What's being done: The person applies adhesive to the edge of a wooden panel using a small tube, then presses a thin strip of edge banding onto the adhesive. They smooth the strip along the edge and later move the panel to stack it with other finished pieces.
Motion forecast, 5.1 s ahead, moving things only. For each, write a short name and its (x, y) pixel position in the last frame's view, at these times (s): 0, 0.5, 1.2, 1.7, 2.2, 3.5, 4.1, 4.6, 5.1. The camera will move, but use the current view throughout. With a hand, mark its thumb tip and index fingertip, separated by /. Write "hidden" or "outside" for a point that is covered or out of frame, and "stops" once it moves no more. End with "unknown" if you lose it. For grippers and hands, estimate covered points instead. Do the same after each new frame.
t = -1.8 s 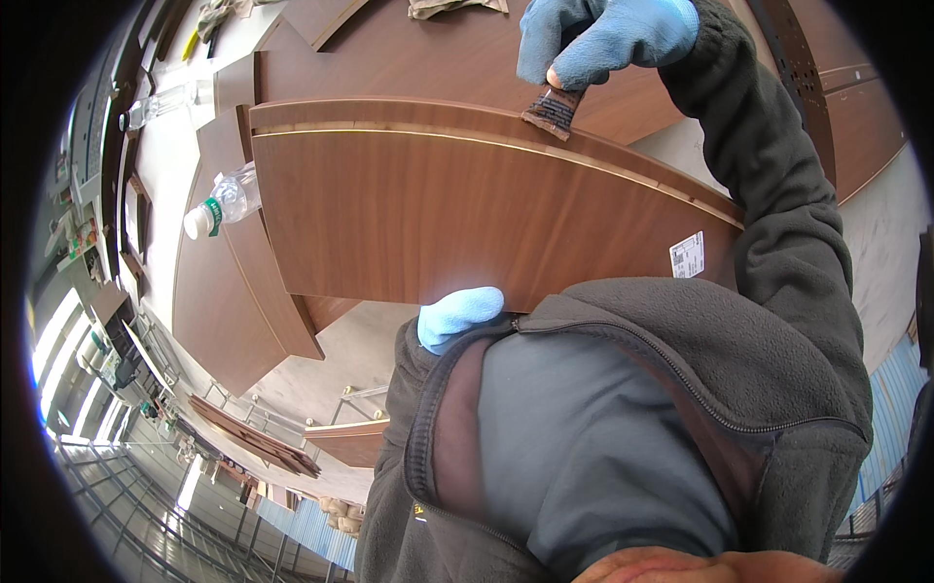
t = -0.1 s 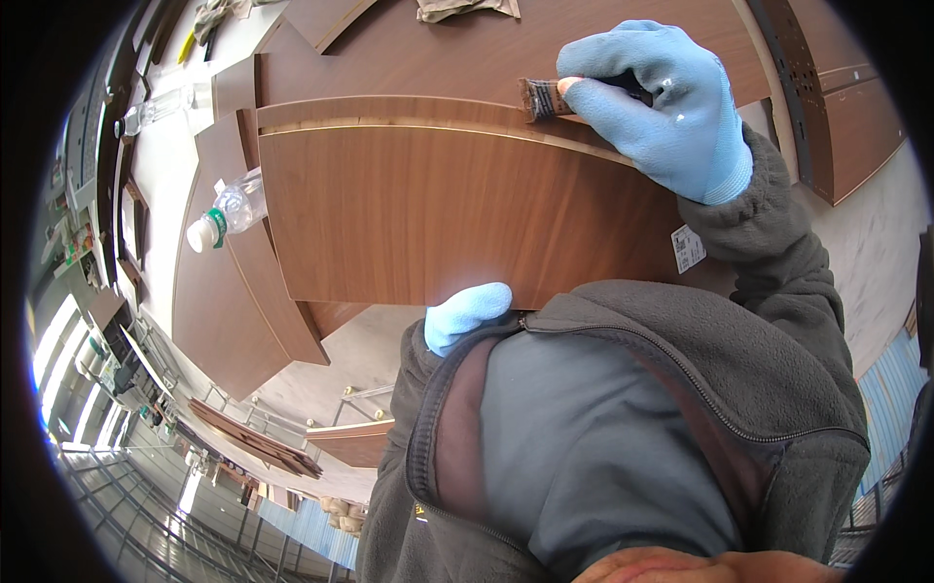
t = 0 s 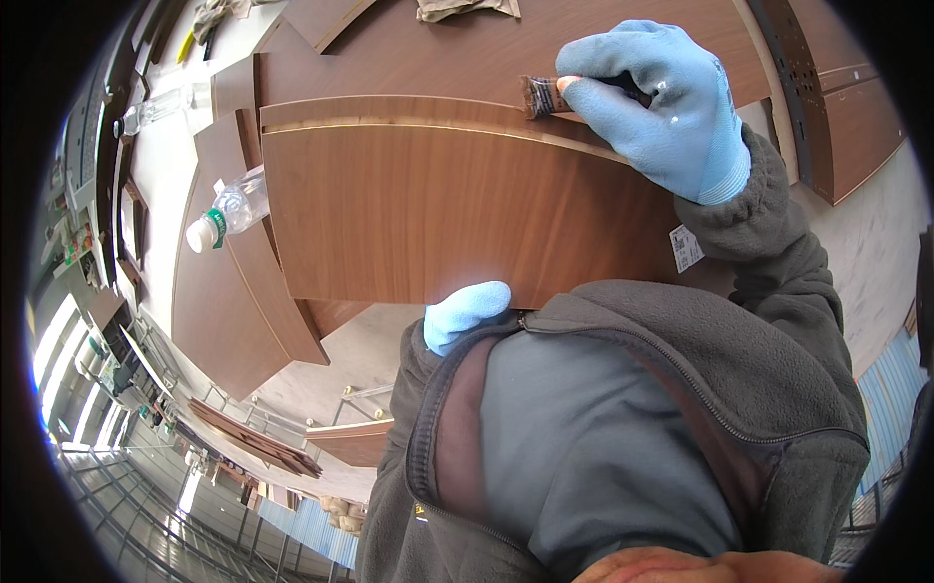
brown grooved wooden panel with white label: (474, 206) (474, 203) (477, 208) (483, 201) (501, 183) (631, 124) (618, 71) (624, 75) (652, 59)
small brown adhesive tube: (555, 95) (554, 84) (628, 99) (647, 57) (651, 84) (822, 88) (753, 68) (761, 79) (792, 45)
left hand: (495, 295)/(503, 276) (494, 287)/(490, 274) (509, 298)/(484, 282) (509, 285)/(487, 270) (517, 267)/(502, 253) (629, 97)/(645, 91) (602, 33)/(607, 29) (610, 32)/(611, 51) (683, 16)/(678, 28)
right hand: (581, 83)/(581, 90) (583, 74)/(579, 78) (610, 75)/(621, 87) (671, 55)/(652, 43) (695, 103)/(681, 80) (835, 92)/(807, 88) (754, 67)/(742, 69) (757, 78)/(755, 89) (789, 43)/(762, 42)

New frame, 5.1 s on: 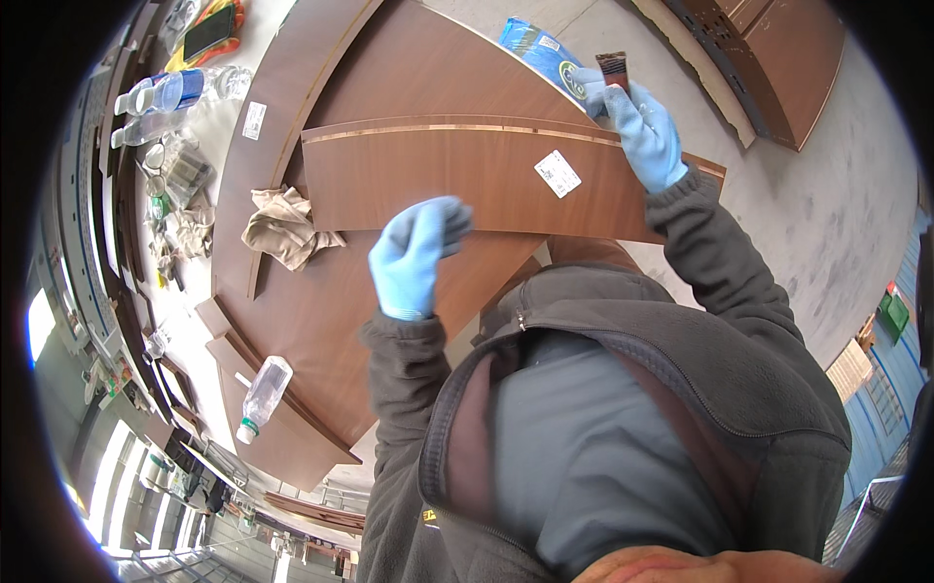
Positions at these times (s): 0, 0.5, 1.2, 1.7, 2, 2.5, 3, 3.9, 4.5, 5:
brown grooved wooden panel with white label: (489, 176) (471, 167) stops
small brown adhesive tube: (617, 79) (528, 142) (498, 98) (446, 62) (420, 68) stops
round thin-framed eyeglasses: (161, 153) (161, 153) (161, 153) (161, 153) (161, 153) (164, 159) (156, 191) (301, 361) hidden hidden
left hand: (433, 207)/(448, 201) (551, 202)/(542, 194) (170, 205)/(177, 201) (168, 184)/(178, 181) (169, 184)/(178, 180) (184, 173)/(191, 171) (155, 212)/(157, 208) (253, 360)/(263, 345) outside outside
right hand: (604, 88)/(579, 101) (525, 160)/(487, 160) (490, 104)/(491, 85) (449, 66)/(464, 58) (430, 76)/(438, 55) (438, 81)/(441, 52) (397, 72)/(397, 34) (437, 239)/(398, 217) (747, 528)/(753, 550) (720, 14)/outside

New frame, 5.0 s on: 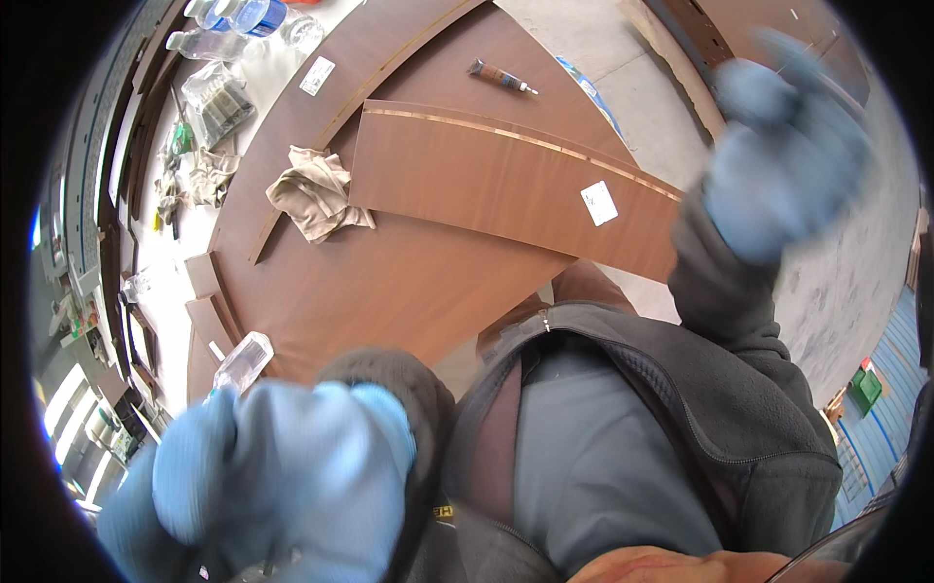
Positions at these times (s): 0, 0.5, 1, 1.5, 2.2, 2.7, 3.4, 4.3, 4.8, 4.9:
small brown adhesive tube: (501, 77) (493, 72) (510, 82) (512, 97) (514, 95) (530, 107) (527, 115) stops
left hand: outside (463, 171)/(461, 154) (511, 131)/(503, 121) (505, 147)/(512, 148) (503, 159)/(516, 166) (464, 164)/(469, 158) (465, 164)/(468, 156) unknown
right hand: (800, 99)/(776, 56) (502, 82)/(519, 77) (505, 95)/(492, 95) (498, 111)/(496, 120) (500, 104)/(500, 122) (505, 119)/(504, 106) (506, 126)/(508, 110) stops

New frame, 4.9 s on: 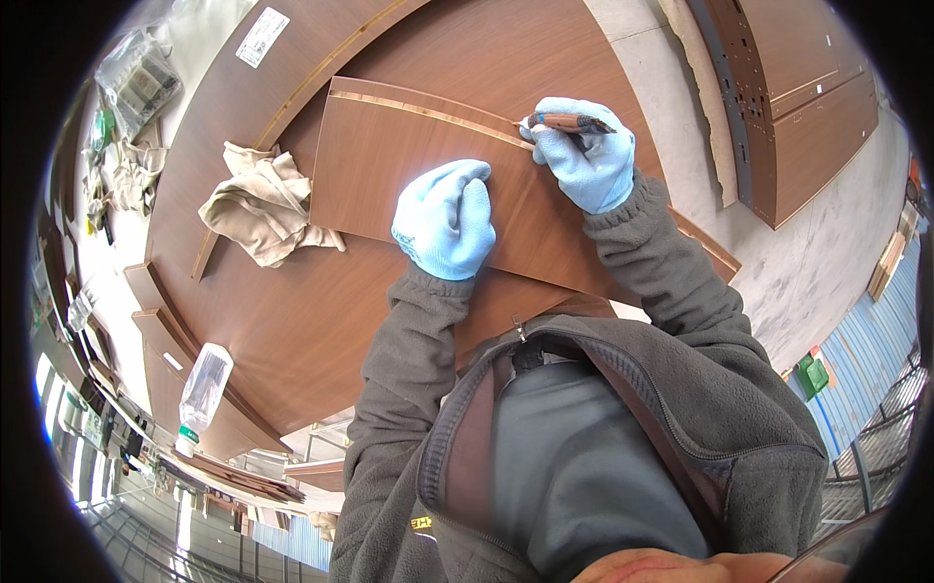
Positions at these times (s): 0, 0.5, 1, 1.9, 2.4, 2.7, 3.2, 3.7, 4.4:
small brown adhesive tube: (563, 122) (563, 123) (564, 121) (572, 122) (574, 120) (572, 119) (578, 119) (576, 146) (560, 161)
left hand: (473, 179)/(481, 169) (472, 177)/(481, 168) (473, 178)/(481, 169) (475, 177)/(479, 170) (474, 177)/(480, 169) (474, 176)/(479, 169) (474, 176)/(479, 169) (492, 183)/(486, 167) (508, 199)/(502, 176)
right hand: (537, 133)/(539, 106) (536, 132)/(540, 106) (534, 135)/(535, 110) (540, 134)/(541, 112) (545, 132)/(546, 110) (543, 130)/(545, 109) (544, 129)/(551, 112) (544, 163)/(531, 133) (530, 185)/(520, 156)

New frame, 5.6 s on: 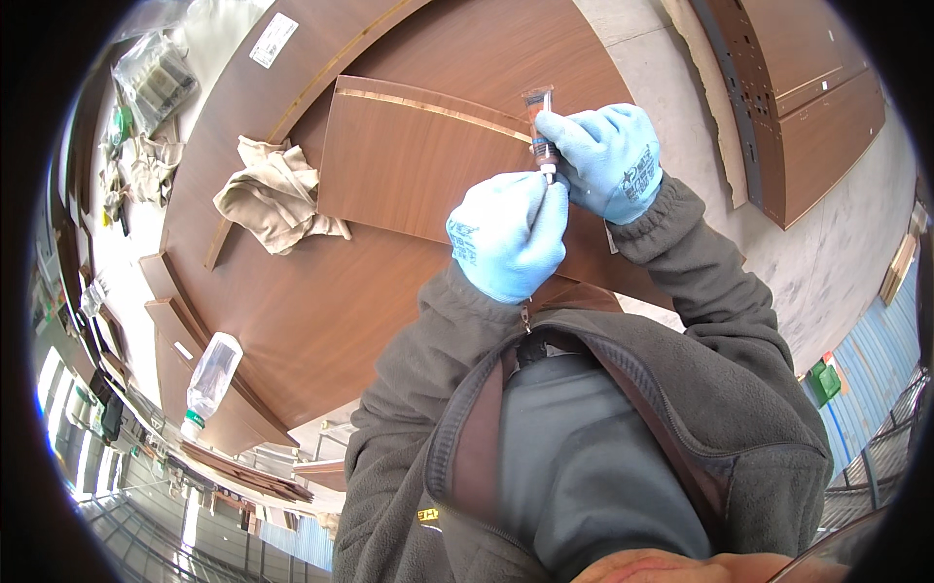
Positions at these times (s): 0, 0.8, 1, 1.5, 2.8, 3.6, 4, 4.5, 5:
brown grooved wooden panel with white label: (525, 197) (525, 197) (525, 197) (525, 197) (525, 197) (525, 197) (543, 201) (572, 217) (599, 208)
small brown adhesive tube: (543, 134) (538, 123) (535, 120) (591, 141) (580, 97) (587, 90) (699, 164) (706, 221) (713, 215)
left hand: (555, 188)/(555, 183) (468, 153)/(452, 122) (466, 153)/(453, 125) (467, 152)/(454, 125) (464, 152)/(452, 124) (460, 149)/(430, 119) (501, 150)/(428, 104) (559, 161)/(511, 97) (612, 148)/(595, 75)
right hand: (539, 155)/(535, 120) (526, 128)/(524, 111) (526, 125)/(522, 110) (583, 141)/(578, 125) (581, 87)/(565, 90) (598, 93)/(579, 81) (700, 165)/(698, 152) (710, 220)/(704, 209) (716, 217)/(712, 201)

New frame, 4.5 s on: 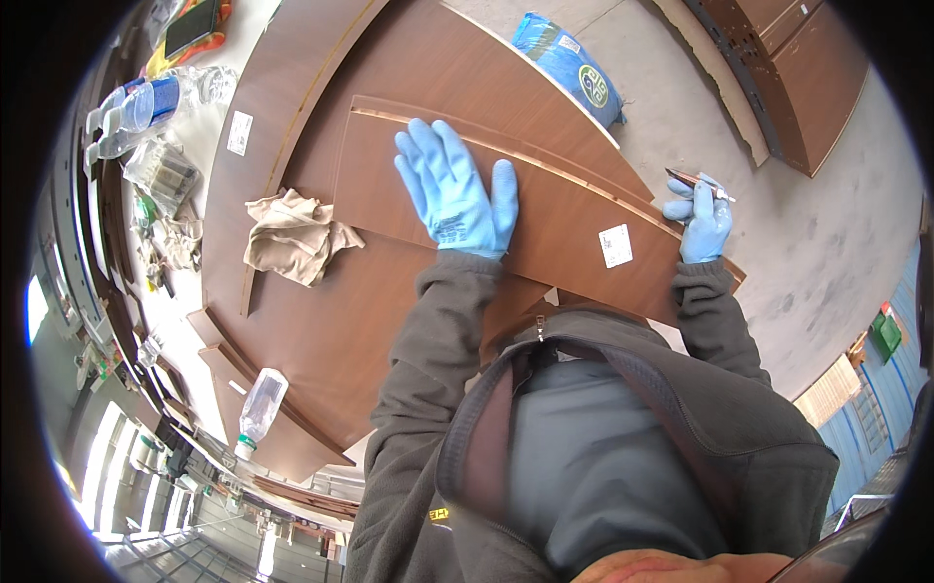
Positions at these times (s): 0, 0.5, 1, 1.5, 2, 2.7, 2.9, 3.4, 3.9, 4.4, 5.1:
brown grooved wooden panel with white label: (537, 216) (558, 201) (564, 191) stops
small brown adhesive tube: (698, 185) (701, 176) (638, 102) (625, 111) (616, 120) (614, 134) (613, 136) (620, 138) (612, 137) stops
left hand: (505, 165)/(438, 122) (556, 137)/(508, 74) (569, 128)/(517, 63) stops
right hand: (700, 184)/(694, 173) (703, 179)/(697, 162) (639, 103)/(621, 94) (627, 110)/(613, 103) (612, 129)/(610, 108) (603, 141)/(604, 119) (606, 141)/(605, 118) stops

